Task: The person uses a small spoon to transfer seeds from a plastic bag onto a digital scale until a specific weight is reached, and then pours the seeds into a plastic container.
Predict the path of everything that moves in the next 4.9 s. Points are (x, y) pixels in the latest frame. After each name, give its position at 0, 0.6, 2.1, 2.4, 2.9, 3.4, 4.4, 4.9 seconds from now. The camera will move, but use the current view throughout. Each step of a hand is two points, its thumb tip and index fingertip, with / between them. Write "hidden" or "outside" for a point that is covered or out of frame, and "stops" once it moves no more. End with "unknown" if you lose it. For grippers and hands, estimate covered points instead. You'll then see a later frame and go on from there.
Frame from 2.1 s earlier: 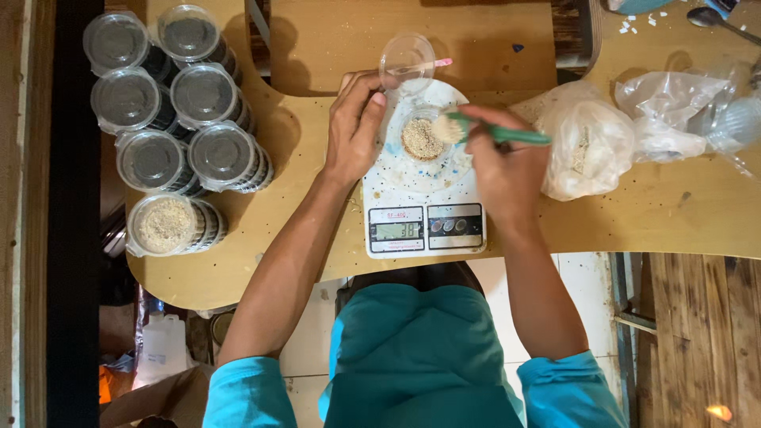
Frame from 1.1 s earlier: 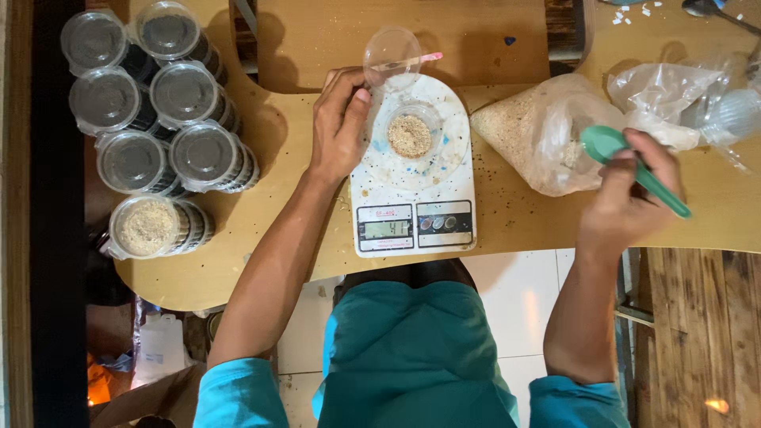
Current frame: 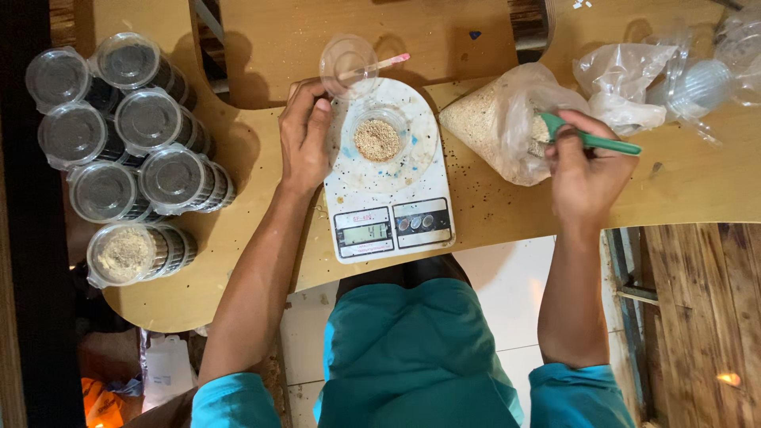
green plastic spoon: (583, 138) (587, 129) (629, 175) (602, 162) (568, 157) (562, 142) (609, 144) (630, 150)
left hand: (322, 102)/(341, 92) (319, 103)/(338, 92) (320, 104)/(339, 93) (323, 104)/(341, 93) (329, 101)/(348, 94) (329, 101)/(348, 92) (325, 102)/(343, 91) (316, 100)/(314, 57)
right hand: (566, 129)/(560, 113) (563, 127)/(555, 110) (620, 159)/(630, 149) (592, 162)/(596, 141) (572, 150)/(563, 133) (547, 137)/(538, 121) (592, 138)/(587, 123) (609, 147)/(601, 128)

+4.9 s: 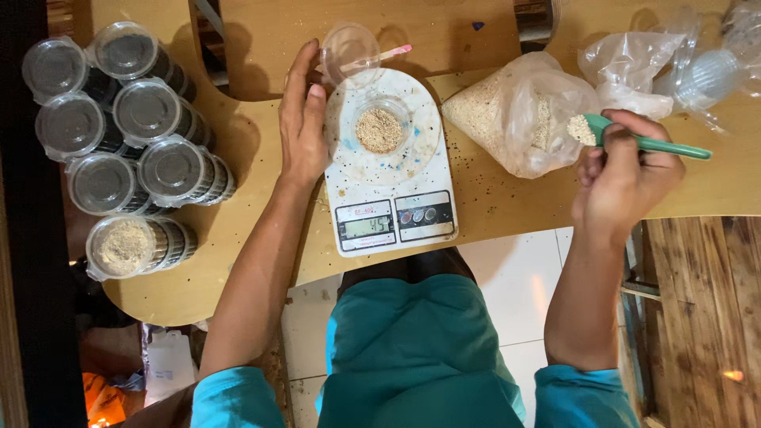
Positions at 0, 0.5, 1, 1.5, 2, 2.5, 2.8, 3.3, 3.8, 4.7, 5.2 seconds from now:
green plastic spoon: (636, 140) (535, 120) (399, 129) (584, 142) (565, 151) (572, 143) (581, 141) (622, 142) (525, 119) (605, 154) (559, 147)
left hand: (316, 90)/(314, 46) (304, 81)/(328, 61) (303, 79)/(331, 65) (303, 81)/(334, 68) (305, 82)/(335, 68) (311, 83)/(339, 73) stops
right hand: (614, 137)/(607, 118) (509, 115)/(501, 101) (392, 118)/(381, 104) (579, 120)/(587, 109) (558, 132)/(552, 117) (550, 136)/(549, 116) (565, 132)/(561, 117) (599, 134)/(595, 116) (501, 108)/(495, 99) (605, 133)/(603, 124) (548, 141)/(537, 120)

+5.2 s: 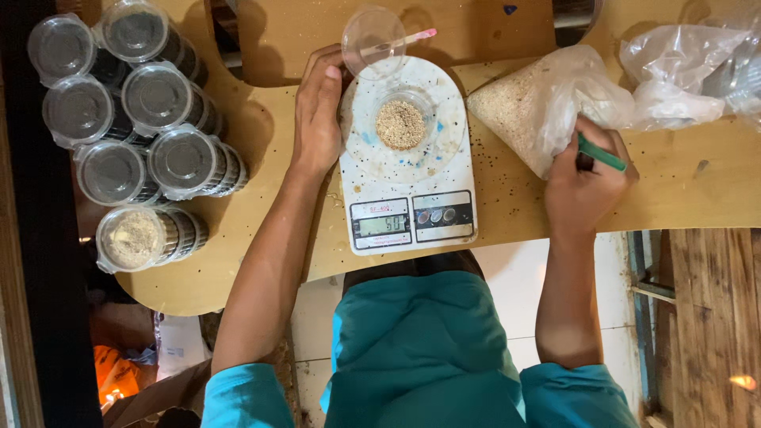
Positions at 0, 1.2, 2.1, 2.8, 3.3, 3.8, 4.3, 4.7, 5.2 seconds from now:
green plastic spoon: (594, 151) hidden (560, 159) stops
small clear plastic cup with hinged lid: (403, 120) (403, 120) (398, 120) (405, 128) (410, 138) (421, 143) (423, 142) (419, 130) (314, 215)
left hand: (330, 70)/(361, 60) (342, 94)/(354, 53) (353, 112)/(369, 73) (380, 105)/(385, 98) (388, 111)/(386, 110) (394, 117)/(392, 119) (400, 118)/(396, 122) (385, 105)/(383, 110) (279, 214)/(281, 212)
right hand: (581, 142)/(571, 119) (497, 168)/(556, 140) (383, 158)/(418, 52) (378, 150)/(399, 107) (374, 167)/(398, 120) (440, 125)/(415, 103) (443, 120)/(418, 102) (415, 173)/(420, 105) (458, 134)/(434, 89)

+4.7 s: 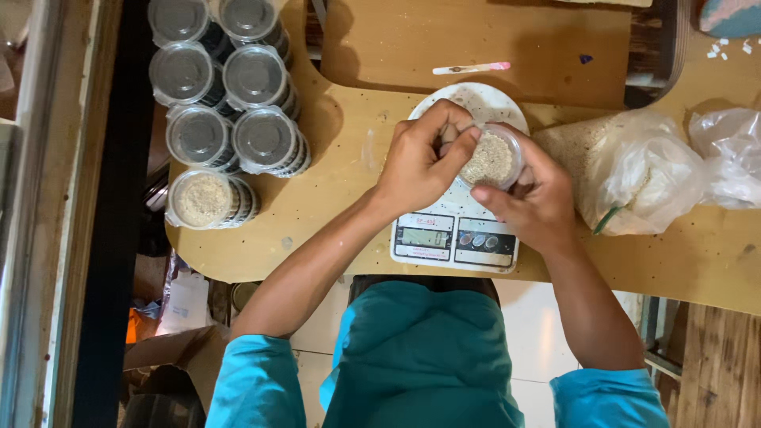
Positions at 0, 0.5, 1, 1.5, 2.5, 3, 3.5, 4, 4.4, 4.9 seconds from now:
small clear plastic cup with hinged lid: (489, 158) (372, 216) (280, 203) (294, 199) stops
left hand: (471, 130)/(468, 134) (346, 208)/(347, 207) (268, 228)/(268, 237) (284, 230)/(292, 262) (603, 203)/(602, 191) (645, 190)/(643, 174) (657, 187)/(658, 173) (657, 187)/(650, 174) (655, 189)/(648, 172) (642, 173)/(634, 162)
right hand: (479, 198)/(497, 135) (541, 172)/(520, 124) (543, 156)/(521, 132) (538, 144)/(531, 132) outside outside outside outside outside outside

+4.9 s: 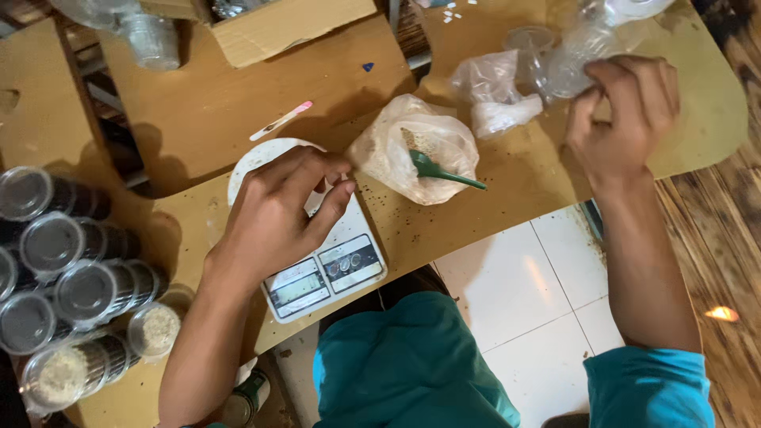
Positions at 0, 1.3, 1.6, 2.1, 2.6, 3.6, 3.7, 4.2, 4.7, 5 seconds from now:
green plastic spoon: (442, 172) (442, 172) (442, 172) (450, 173) (451, 156) (452, 176) (452, 175) (463, 175) (435, 195) (347, 205)
left hand: (347, 181)/(341, 174) (221, 239)/(215, 172) (227, 224)/(224, 169) (222, 224)/(232, 172) (224, 228)/(233, 169) (227, 226)/(238, 169) (227, 227)/(238, 170) (224, 228)/(237, 174) (220, 229)/(233, 179) (214, 231)/(229, 180)
right hand: (598, 83)/(585, 68) (397, 204)/(375, 205) (469, 179)/(490, 157) (456, 182)/(455, 173) (427, 163)/(427, 153) (425, 169)/(419, 168) (428, 172)/(422, 171) (440, 172)/(436, 175) (399, 193)/(399, 193) (315, 215)/(311, 210)

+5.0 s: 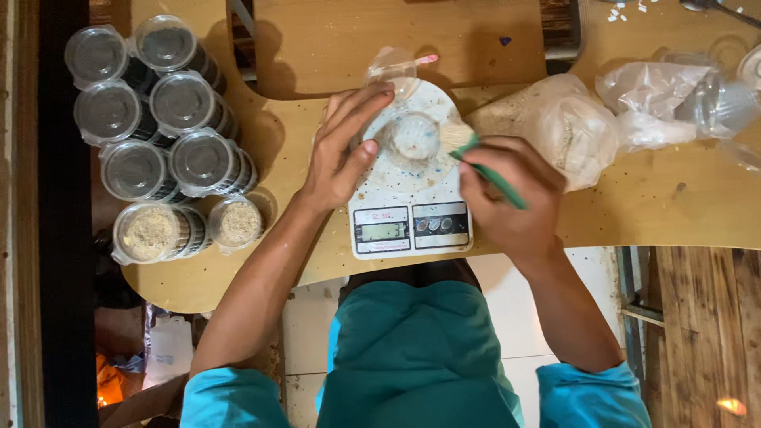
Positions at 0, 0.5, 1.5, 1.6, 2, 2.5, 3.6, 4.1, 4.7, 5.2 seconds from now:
green plastic spoon: (482, 165) (442, 166) (586, 163) (581, 161) (574, 161) (601, 173) (425, 166) (533, 179) (621, 150) (609, 173)
left hand: (372, 141)/(391, 98) (373, 147)/(391, 101) (379, 136)/(349, 71) (381, 135)/(354, 71) (381, 134)/(353, 70) (381, 134)/(356, 68) (375, 137)/(350, 76) stops
right hand: (465, 161)/(467, 155) (443, 159)/(429, 153) (569, 165)/(563, 149) (565, 160)/(559, 144) (561, 156)/(556, 140) (589, 169)/(584, 156) (431, 163)/(410, 153) (515, 174)/(515, 162) (584, 144)/(617, 130) (587, 166)/(603, 155)

